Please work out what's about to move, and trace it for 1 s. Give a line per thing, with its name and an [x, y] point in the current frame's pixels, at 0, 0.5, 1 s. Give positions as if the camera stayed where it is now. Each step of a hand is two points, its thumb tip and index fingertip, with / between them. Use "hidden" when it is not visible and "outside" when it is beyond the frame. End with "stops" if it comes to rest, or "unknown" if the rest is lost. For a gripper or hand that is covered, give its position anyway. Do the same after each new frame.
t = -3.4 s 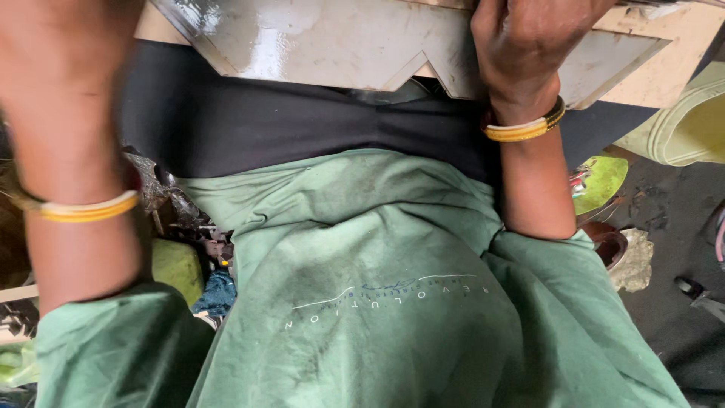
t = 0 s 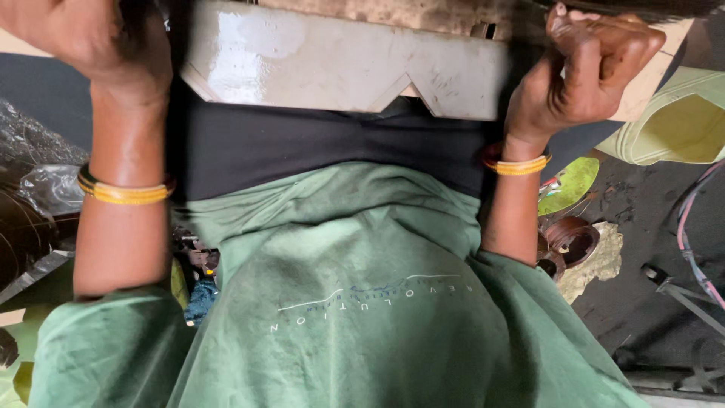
right hand: [561, 19]/[559, 34] [563, 34]/[561, 48] [554, 2]/outside

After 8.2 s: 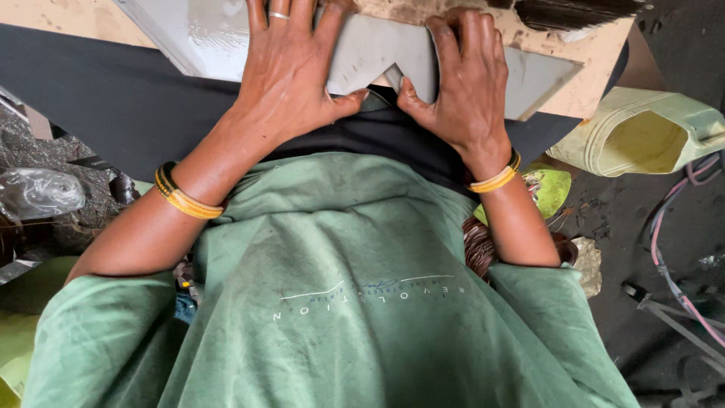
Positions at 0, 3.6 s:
right hand: [408, 82]/[436, 27] [483, 64]/[523, 68]

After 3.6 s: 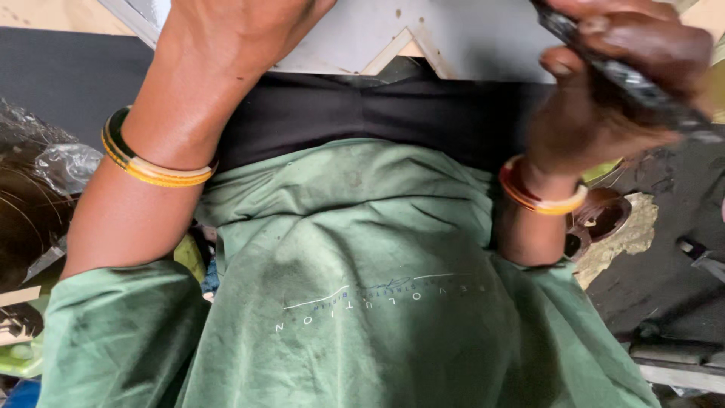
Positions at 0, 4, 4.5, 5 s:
right hand: [551, 46]/[609, 49] outside outside outside

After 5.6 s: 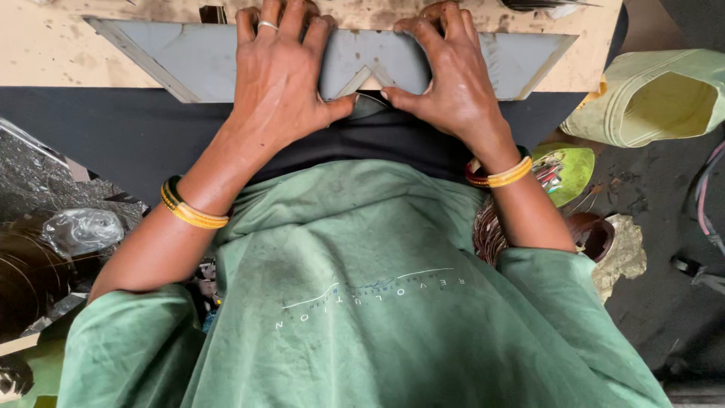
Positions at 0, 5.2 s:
right hand: [388, 94]/[401, 28] [483, 10]/[499, 7]

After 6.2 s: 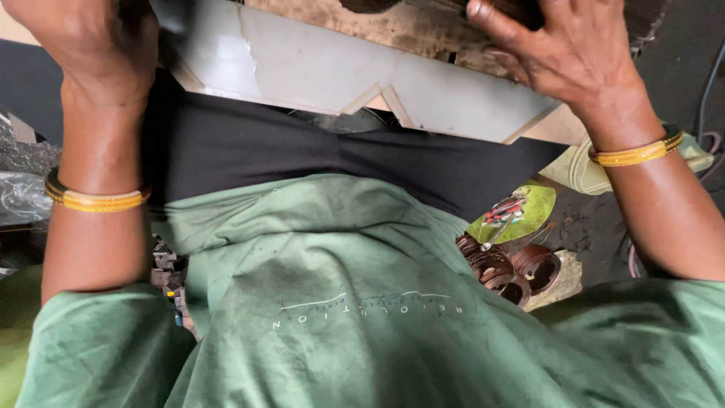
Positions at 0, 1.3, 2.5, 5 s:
stack of notched grey metal sheets: [379, 70] [388, 67] [362, 76] [362, 76]
left hand: [102, 14]/[112, 4] [360, 111]/[359, 25] unknown
right hand: [507, 53]/[495, 16] [397, 111]/[437, 52] [372, 52]/[379, 58] [495, 61]/[499, 57]

